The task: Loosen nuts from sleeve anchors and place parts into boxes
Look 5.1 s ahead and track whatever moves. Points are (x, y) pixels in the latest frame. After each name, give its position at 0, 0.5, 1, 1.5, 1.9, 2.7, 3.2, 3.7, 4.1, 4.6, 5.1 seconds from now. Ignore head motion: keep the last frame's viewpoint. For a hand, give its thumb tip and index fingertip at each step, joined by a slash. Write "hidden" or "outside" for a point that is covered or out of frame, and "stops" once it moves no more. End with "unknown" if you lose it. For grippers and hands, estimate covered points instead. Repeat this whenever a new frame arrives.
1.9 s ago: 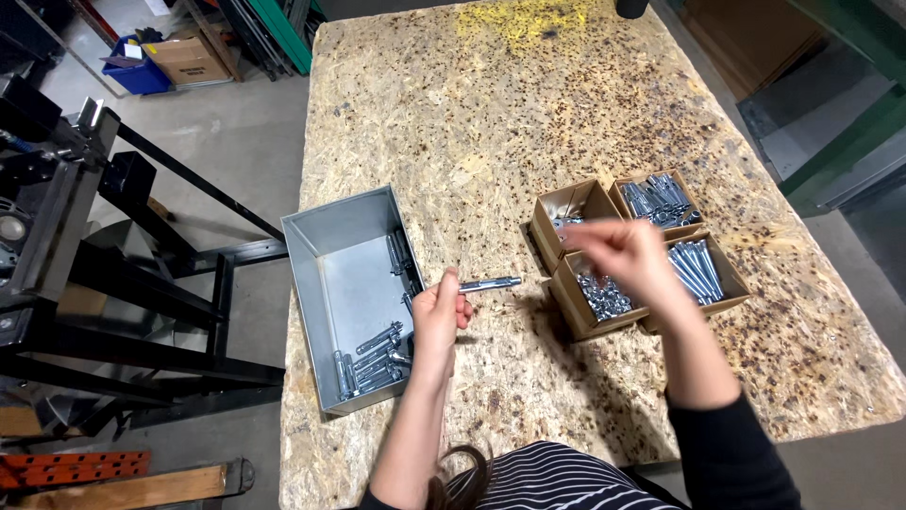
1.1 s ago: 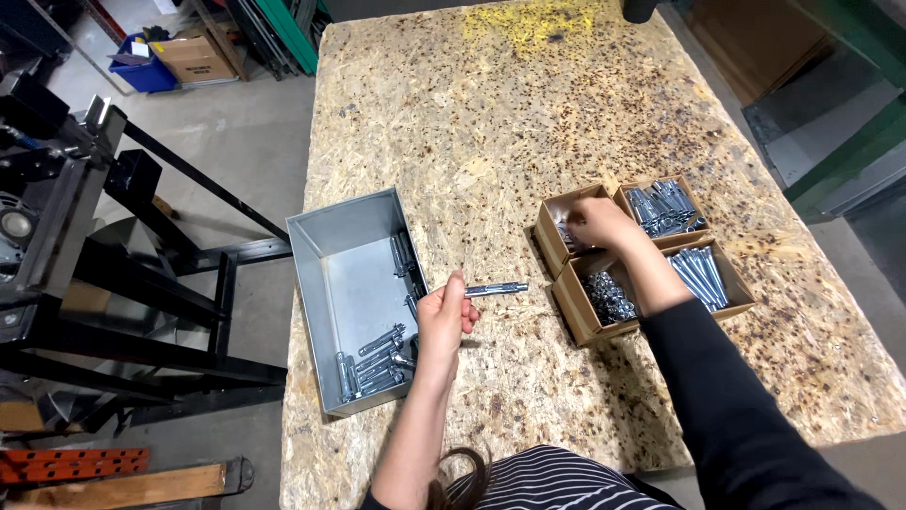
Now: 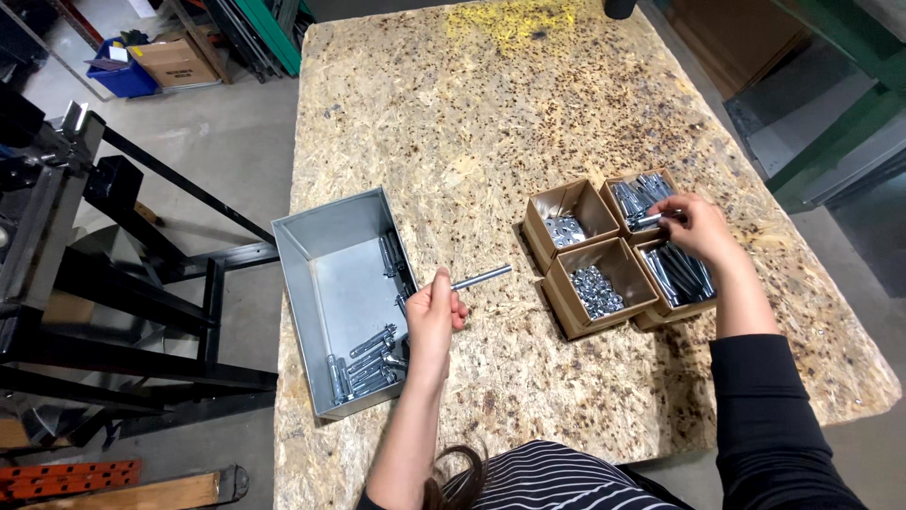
steel anchor bolt: (476, 279) (481, 281) (490, 291) (689, 235) (694, 247) hidden hidden hidden hidden hidden hidden
steel anchor bolt: hidden hidden hidden hidden hidden (387, 331) (384, 325) (405, 266) (498, 275) (492, 273) (485, 274)
small hex nut: hidden hidden hidden hidden hidden hidden hidden hidden (506, 273) (525, 265) (517, 265)
left hand: (445, 269)/(455, 308) (449, 271)/(459, 310) (473, 273)/(483, 312) (441, 261)/(463, 293) (439, 262)/(461, 287) (405, 332)/(387, 325) (386, 327)/(383, 327) (409, 267)/(405, 261) (507, 284)/(488, 270) (476, 279)/(481, 264) (449, 268)/(479, 287)
right hand: (657, 228)/(652, 217) (649, 228)/(642, 211) (515, 301)/(504, 292) (689, 250)/(694, 246) (695, 260)/(703, 254) (528, 269)/(521, 261) (521, 275)/(514, 268) (514, 278)/(507, 269) (513, 280)/(501, 264) (529, 265)/(527, 259) (516, 275)/(514, 254)

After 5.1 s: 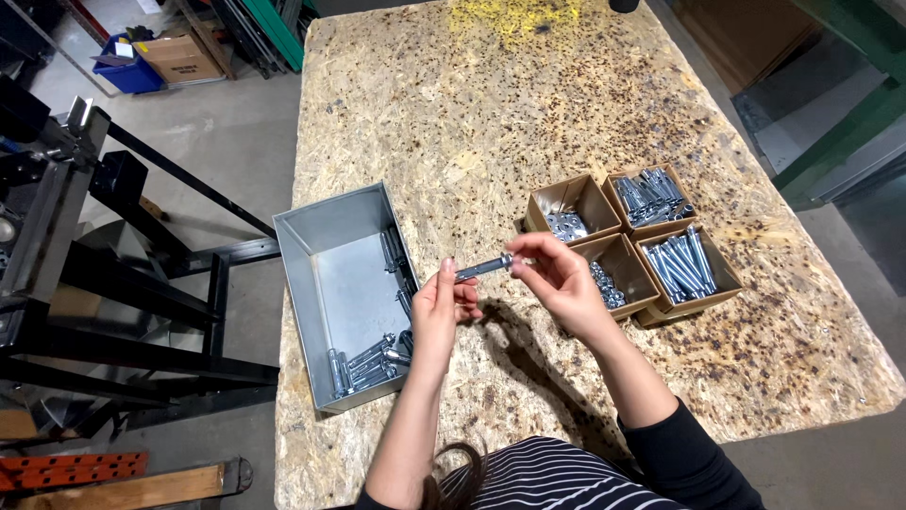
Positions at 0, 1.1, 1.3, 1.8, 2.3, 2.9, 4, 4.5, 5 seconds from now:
small hex nut: (514, 261) (512, 269) (508, 270) (512, 270) (509, 263) (513, 268) (513, 267) (535, 257) hidden
right hand: (513, 271)/(511, 249) (513, 268)/(510, 267) (511, 276)/(505, 268) (510, 279)/(508, 265) (517, 273)/(511, 243) (516, 276)/(505, 262) (516, 285)/(510, 273) (527, 276)/(525, 254) (592, 287)/(586, 282)

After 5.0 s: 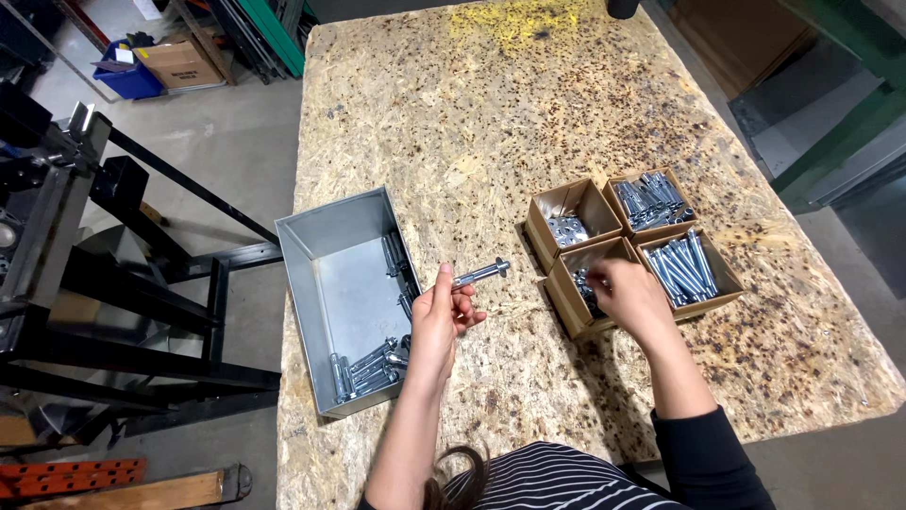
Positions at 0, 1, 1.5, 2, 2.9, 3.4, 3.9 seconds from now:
steel anchor bolt: (477, 275) (489, 281) (481, 288) (482, 273) (483, 277) (494, 283) (615, 256)
metal anchor sleeve: (478, 275) (489, 281) (490, 285) (653, 214) (644, 226) hidden hidden
flat metal washer: (501, 268) (560, 225) hidden hidden hidden hidden hidden
left hand: (442, 264)/(470, 291) (454, 267)/(481, 297) (462, 269)/(490, 298) (448, 270)/(475, 296) (451, 273)/(479, 298) (467, 278)/(491, 305) (475, 281)/(497, 307)
right hand: (594, 290)/(587, 284) (560, 228)/(557, 213) (506, 292)/(486, 282) (658, 227)/(644, 218) (659, 234)/(641, 226) (527, 299)/(513, 274) (613, 273)/(617, 265)

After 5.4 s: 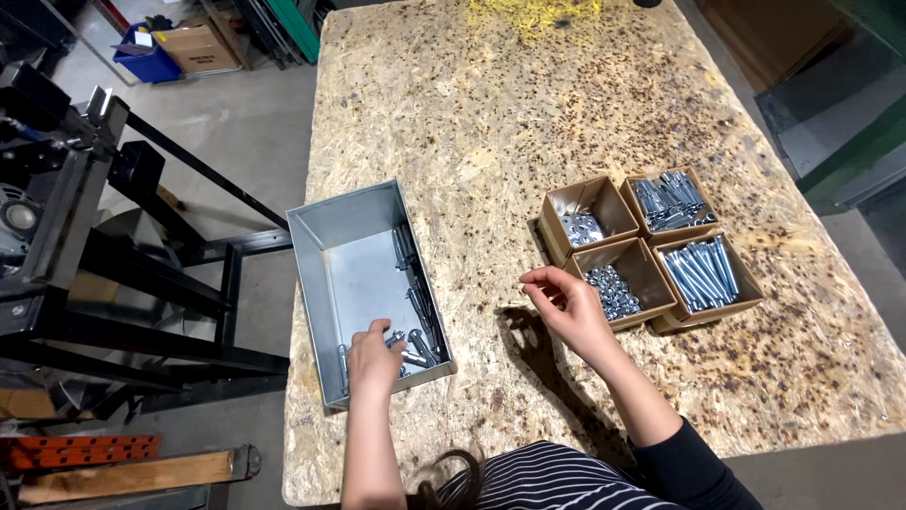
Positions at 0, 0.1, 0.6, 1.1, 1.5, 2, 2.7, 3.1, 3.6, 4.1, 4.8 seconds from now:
steel anchor bolt: hidden hidden (391, 337) (370, 305) (448, 277) (501, 284) (512, 276) (497, 280) stops
metal anchor sleeve: hidden hidden hidden hidden (450, 280) (503, 282) (517, 274) (502, 279) (503, 279) (507, 280) (501, 276)
left hand: (402, 345)/(387, 327) (402, 344)/(390, 328) (405, 338)/(391, 332) (377, 310)/(372, 303) (436, 257)/(442, 248) (516, 290)/(511, 271) (486, 277)/(502, 290) (467, 272)/(491, 300) (468, 274)/(484, 306) (474, 274)/(487, 307) (465, 273)/(480, 304)
right hand: (524, 292)/(520, 284) (525, 293)/(522, 284) (526, 296)/(521, 287) (529, 300)/(522, 290) (514, 302)/(505, 281) (535, 270)/(527, 254) (543, 259)/(542, 262) (520, 271)/(522, 259) (542, 269)/(528, 255) (533, 270)/(529, 259) (530, 284)/(521, 255)

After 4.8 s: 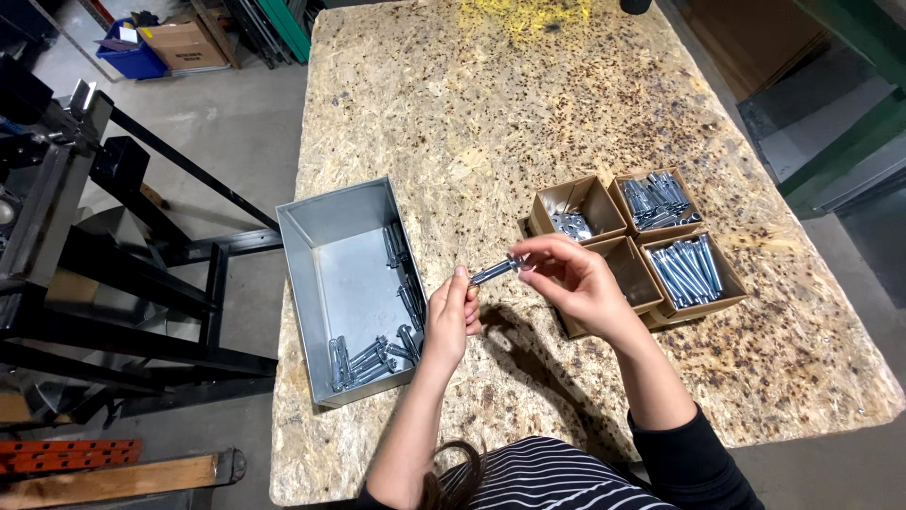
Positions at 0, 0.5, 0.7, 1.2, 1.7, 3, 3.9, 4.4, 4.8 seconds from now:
flat metal washer: (514, 264) (516, 268) (514, 264) (518, 269) (520, 269) (499, 259) (520, 272) (579, 195) (578, 208)
right hand: (522, 278)/(513, 248) (524, 274)/(516, 265) (521, 285)/(519, 239) (524, 277)/(516, 263) (528, 262)/(523, 259) (592, 267)/(579, 259) (517, 293)/(502, 256) (563, 210)/(572, 188) (524, 219)/(521, 199)

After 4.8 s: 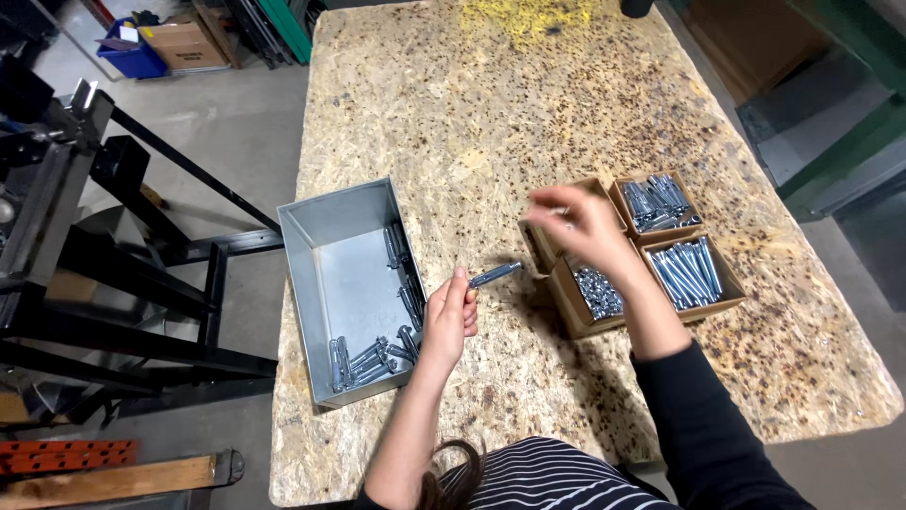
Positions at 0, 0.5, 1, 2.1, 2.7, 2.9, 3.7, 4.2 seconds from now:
steel anchor bolt: (491, 275) (505, 287) (493, 273) (496, 274) (533, 305) (582, 272) (710, 271) hidden
metal anchor sleeve: (493, 275) (517, 282) (688, 221) hidden hidden hidden hidden hidden
left hand: (457, 269)/(471, 301) (484, 274)/(499, 310) (462, 271)/(473, 303) (463, 273)/(475, 305) (509, 286)/(519, 326) (508, 289)/(528, 324) (474, 280)/(484, 300) (436, 282)/(448, 297)
right hand: (526, 221)/(523, 201) (541, 290)/(520, 284) (698, 230)/(697, 214) (668, 233)/(646, 211) (548, 314)/(542, 303) (604, 287)/(602, 270) (699, 267)/(700, 259) (524, 268)/(518, 255)

